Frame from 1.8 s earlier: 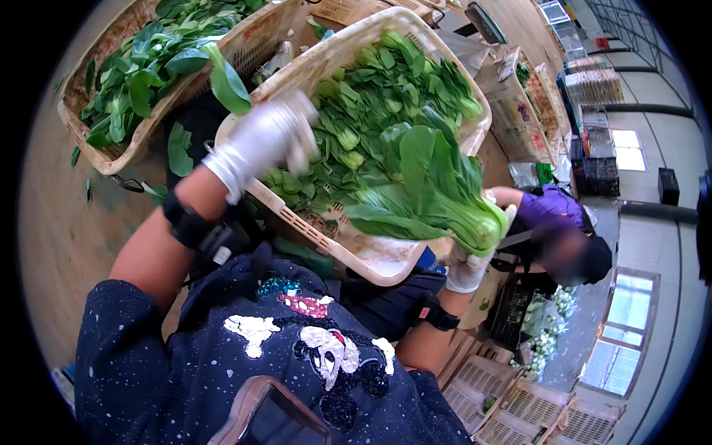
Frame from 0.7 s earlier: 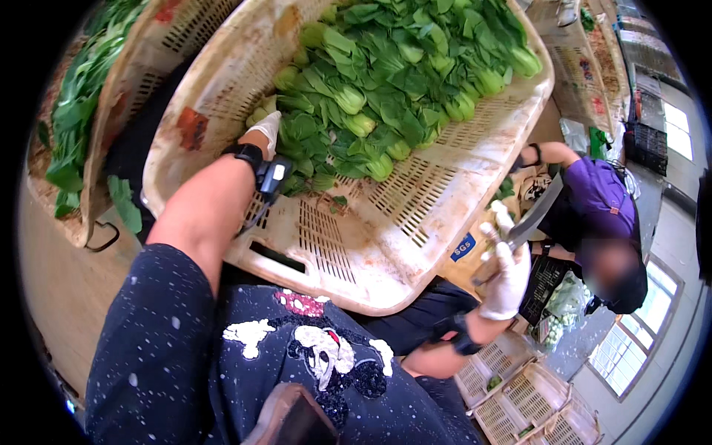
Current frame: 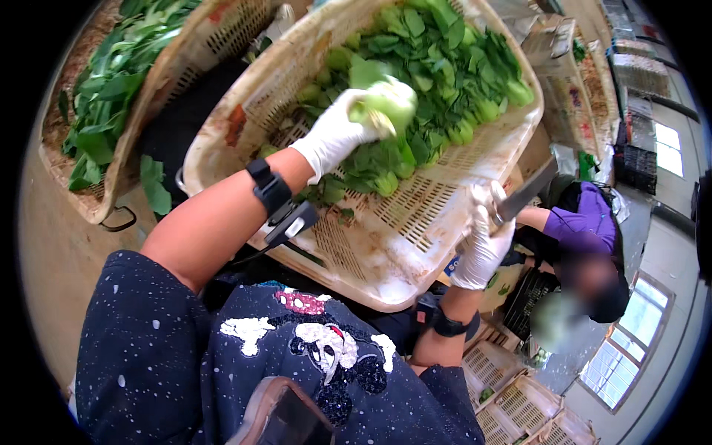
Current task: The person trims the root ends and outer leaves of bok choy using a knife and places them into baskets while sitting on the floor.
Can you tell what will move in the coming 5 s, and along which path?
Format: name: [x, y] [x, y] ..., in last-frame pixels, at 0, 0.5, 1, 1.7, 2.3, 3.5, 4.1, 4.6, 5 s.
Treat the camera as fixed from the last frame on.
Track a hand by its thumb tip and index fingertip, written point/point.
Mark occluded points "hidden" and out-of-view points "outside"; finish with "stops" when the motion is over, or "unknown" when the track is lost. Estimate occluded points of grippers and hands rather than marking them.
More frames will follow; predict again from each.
knife with a pale handle: [525, 192] [429, 96] [110, 60] [146, 28] [183, 3] [505, 266] [510, 234] [499, 184] [531, 227]
head of bok choy: [380, 106] [289, 167] [115, 139] hidden [158, 131] [381, 302] [376, 256] [413, 232] [502, 236]
left hand: [387, 127]/[378, 101] [95, 102]/[72, 86] [140, 187]/[121, 95] unknown
right hand: [476, 206]/[497, 188] [302, 187]/[378, 84] [143, 126]/[109, 72] outside [137, 138]/[191, 42] [438, 328]/[447, 237] [449, 261]/[456, 208] [444, 216]/[466, 178] [516, 230]/[507, 223]

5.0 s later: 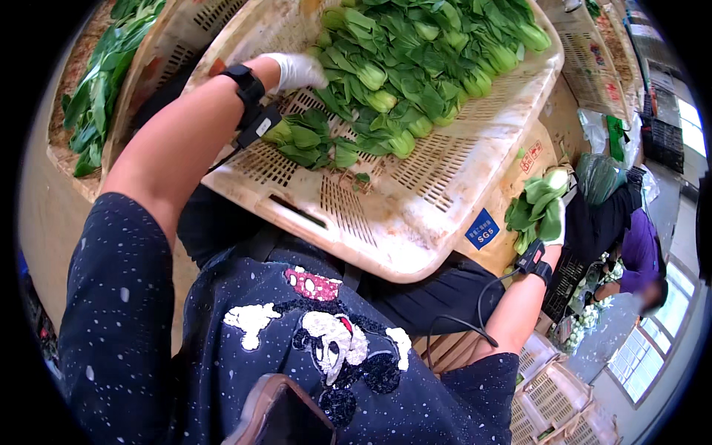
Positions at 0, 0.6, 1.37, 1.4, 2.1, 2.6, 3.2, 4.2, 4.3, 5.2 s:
knife with a pale handle: [570, 195] [583, 162] [454, 57] [479, 58] [64, 89] hidden [88, 64] hidden hidden [398, 57]
head of bok choy: [298, 138] [334, 136] [208, 138] [205, 121] hidden hidden hidden [67, 142] [71, 148] [254, 201]
left hand: [328, 89]/[320, 77] [337, 139]/[319, 144] [334, 148]/[317, 41] [329, 135]/[307, 33] unknown
right hand: [554, 197]/[543, 189] [569, 177]/[566, 161] [415, 127]/[409, 93] [413, 124]/[407, 90] unknown

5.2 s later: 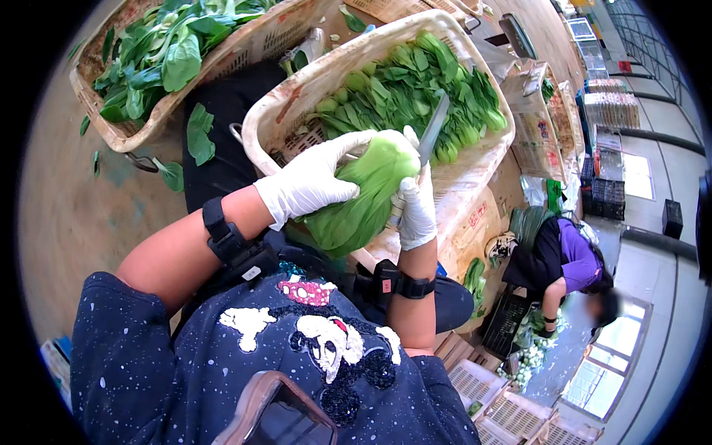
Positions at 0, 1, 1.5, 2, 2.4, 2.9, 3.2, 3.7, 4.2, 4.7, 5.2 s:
knife with a pale handle: [432, 131] [486, 166] [458, 167] [535, 234] [525, 220] [509, 199] [502, 189] [452, 112] [217, 75] outside [431, 65]
head of bok choy: [365, 191] [424, 209] [416, 227] [499, 229] [482, 273] hidden hidden hidden hidden hidden hidden
head of bok choy: hidden hidden hidden hidden hidden [353, 100] [384, 112] [378, 117] [192, 31] [156, 4] [322, 127]
loose bok choy leaf: hidden [389, 197] [363, 224] [182, 59] hidden hidden hidden hidden hidden hidden hidden
left hand: [364, 198]/[376, 139] [399, 153]/[422, 105] [416, 204]/[431, 185] outside [357, 92]/[354, 89] [353, 85]/[353, 97] [379, 118]/[371, 104] [390, 158]/[386, 93] [236, 49]/[242, 4] outside [322, 68]/[357, 70]
right hand: [403, 176]/[407, 134] [462, 209]/[458, 163] [440, 217]/[433, 173] [529, 221]/[521, 220] [475, 241]/[468, 243] [489, 210]/[491, 202] [478, 199]/[482, 189] [412, 134]/[428, 110] [274, 53]/[271, 28] outside [389, 110]/[366, 78]

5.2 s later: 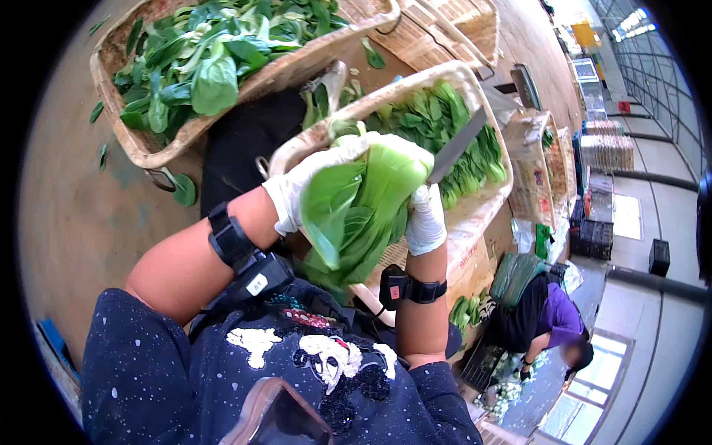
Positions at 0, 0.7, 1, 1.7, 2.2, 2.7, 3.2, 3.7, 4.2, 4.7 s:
knife with a pale handle: [457, 147] [495, 262] [499, 277] [462, 223] [275, 106] [203, 31] [201, 34] outside [375, 111] [426, 151]
head of bok choy: [367, 206] [454, 276] [462, 295] hidden hidden hidden hidden hidden hidden hidden
head of bok choy: hidden hidden hidden [406, 176] [280, 91] [218, 30] [217, 30] [275, 71] [336, 193] [359, 220]
loose bok choy leaf: hidden hidden hidden hidden hidden hidden hidden hidden [260, 205] [175, 68]
left hand: [363, 138]/[391, 139] outside [384, 178]/[387, 171] [422, 190]/[417, 149] [314, 128]/[304, 70] [255, 48]/[237, 17] [247, 45]/[231, 17] [296, 80]/[287, 35] [321, 165]/[346, 135] [324, 93]/[307, 49]
right hand: [419, 190]/[395, 143] [475, 274]/[463, 271] [491, 268]/[483, 264] [452, 224]/[463, 206] [330, 107]/[337, 87] [268, 31]/[277, 10] [266, 18]/[271, 8] [287, 56]/[292, 33] [341, 163]/[352, 134] [395, 209]/[382, 165]

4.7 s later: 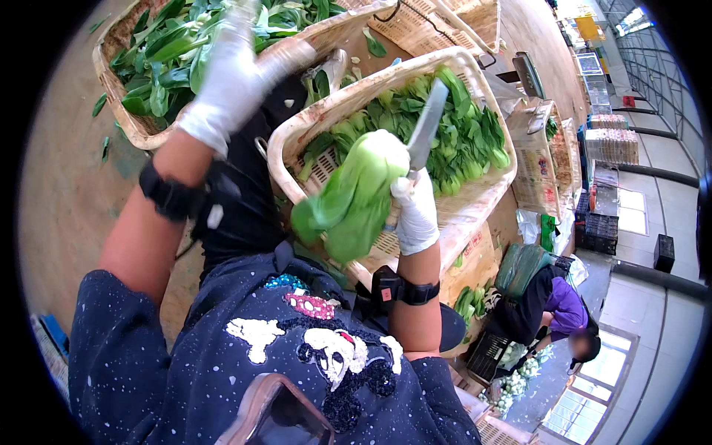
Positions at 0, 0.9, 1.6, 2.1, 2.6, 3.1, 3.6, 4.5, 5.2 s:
knife with a pale handle: [426, 125] [469, 249] [534, 296] [524, 310] [512, 291] [456, 193] [265, 86] [373, 23] [309, 53]
head of bok choy: [358, 195] [385, 261] [495, 282] hidden hidden hidden hidden hidden hidden
head of bok choy: hidden hidden [407, 228] [363, 205] [392, 228] [398, 173] [282, 72] [293, 106] [265, 123]
left hand: [323, 67]/[307, 29] [386, 229]/[425, 245] [429, 198]/[425, 187] [374, 230]/[385, 217] [395, 231]/[412, 213] [420, 206]/[411, 155] [310, 103]/[299, 55] [293, 80]/[307, 63] [288, 124]/[290, 75]
right hand: [395, 180]/[383, 141] [473, 256]/[452, 235] [521, 283]/[512, 276] [517, 318]/[515, 309] [491, 296]/[488, 293] [415, 194]/[425, 187] [323, 89]/[338, 78] [321, 64]/[328, 43] [323, 105]/[323, 89]

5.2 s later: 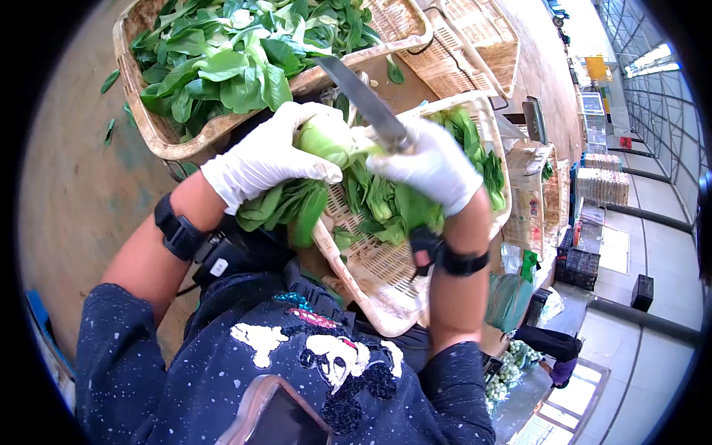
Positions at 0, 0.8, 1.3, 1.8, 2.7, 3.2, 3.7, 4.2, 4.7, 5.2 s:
knife with a pale handle: [365, 102] [479, 224] [457, 342] [497, 321] [406, 217] [418, 214] [444, 211] [424, 204] [412, 203] [390, 200]
smartphone in a brown case: [278, 416] [278, 416] [278, 416] [278, 416] [272, 384] [269, 364] [378, 240] [373, 238] [376, 243] [366, 242]
head of bok choy: [309, 165] [407, 281] [431, 326] hidden hidden hidden hidden hidden hidden hidden
left hand: [337, 176]/[339, 118] [446, 222]/[451, 226] [434, 269]/[426, 265] [462, 346]/[451, 339] [404, 241]/[393, 253] [404, 242]/[398, 245] [428, 248]/[440, 238] [414, 240]/[428, 233] [417, 245]/[428, 223] [412, 242]/[418, 221]
right hand: [371, 163]/[369, 140] [439, 260]/[468, 224] [453, 332]/[447, 330] [479, 328]/[485, 315] outside [448, 367]/[423, 369] [441, 302]/[425, 283] [393, 288]/[414, 266] [426, 310]/[434, 271] [419, 312]/[428, 276]

